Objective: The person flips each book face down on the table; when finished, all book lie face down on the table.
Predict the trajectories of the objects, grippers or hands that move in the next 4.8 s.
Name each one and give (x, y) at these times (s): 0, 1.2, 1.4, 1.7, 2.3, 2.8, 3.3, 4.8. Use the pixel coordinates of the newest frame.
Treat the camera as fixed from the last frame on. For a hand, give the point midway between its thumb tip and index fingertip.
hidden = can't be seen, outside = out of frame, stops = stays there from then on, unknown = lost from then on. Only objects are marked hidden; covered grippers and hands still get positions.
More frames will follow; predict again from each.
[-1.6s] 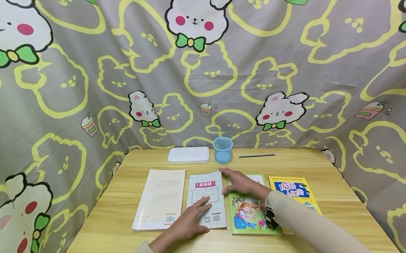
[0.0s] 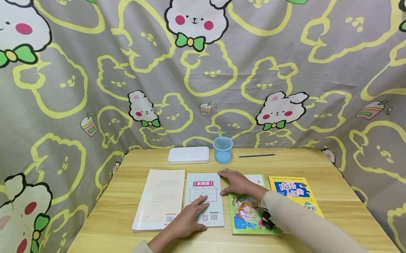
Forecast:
right hand: (219, 184) (235, 180) (239, 181) (247, 180) (258, 180) stops

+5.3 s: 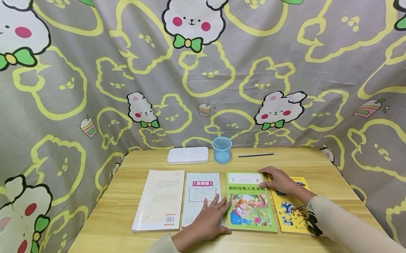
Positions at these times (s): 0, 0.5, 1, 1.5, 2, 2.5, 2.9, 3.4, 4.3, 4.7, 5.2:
left hand: (233, 218) (234, 216) (236, 212) (239, 207) (240, 204) (238, 203) stops

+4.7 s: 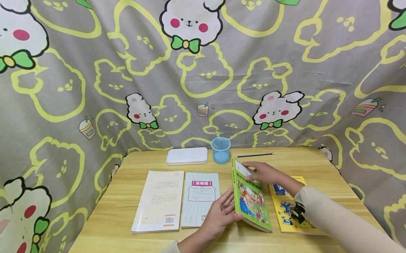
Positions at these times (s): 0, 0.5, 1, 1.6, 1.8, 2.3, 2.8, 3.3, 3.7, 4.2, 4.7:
green book: (249, 194) (248, 192) (241, 190) (234, 188) (232, 187) (233, 187) (236, 188) (239, 188) (242, 189) (245, 191) (248, 193)
left hand: (238, 202) (239, 200) (237, 197) (234, 196) (233, 195) (237, 195) (244, 196) (245, 205) (248, 209) (250, 214) (249, 218)
right hand: (244, 171) (238, 162) (234, 158) (230, 156) (229, 156) (233, 157) (239, 159) (244, 159) (248, 160) (254, 164) (258, 168)

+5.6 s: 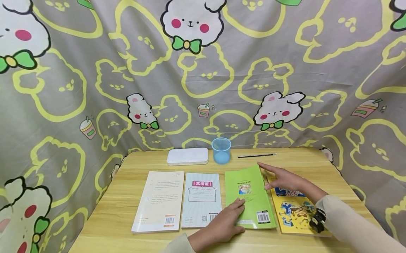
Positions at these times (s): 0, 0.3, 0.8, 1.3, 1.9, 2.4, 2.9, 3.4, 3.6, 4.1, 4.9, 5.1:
right hand: (262, 175) (261, 176) (259, 179) (260, 181) (260, 181) (271, 180) (284, 182) (295, 182) stops

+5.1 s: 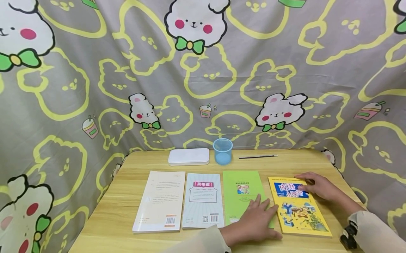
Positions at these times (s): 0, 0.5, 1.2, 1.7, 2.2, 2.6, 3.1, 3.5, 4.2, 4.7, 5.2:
yellow book: (296, 204) (296, 204) (296, 205) (297, 204) (298, 203) (299, 203) (298, 203) (297, 201) (294, 198) (290, 195) (285, 190)
left hand: (284, 224) (291, 226) (291, 224) (291, 222) (291, 218) (289, 213) (288, 211) (288, 209) (289, 205) (290, 201) (291, 196)

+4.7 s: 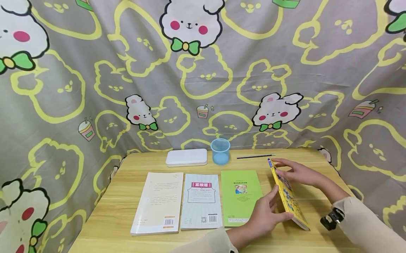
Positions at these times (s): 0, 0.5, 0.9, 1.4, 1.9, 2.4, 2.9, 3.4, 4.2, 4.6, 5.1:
yellow book: (287, 194) (282, 189) (279, 188) (279, 188) (284, 190) (290, 192) (292, 193) (292, 195) stops
left hand: (287, 199) (288, 195) (290, 194) (293, 196) (288, 207) (291, 214) (292, 217) (291, 217) (285, 217) stops
right hand: (277, 167) (274, 160) (275, 159) (278, 160) (284, 160) (293, 163) (299, 167) (300, 172) (300, 178) stops

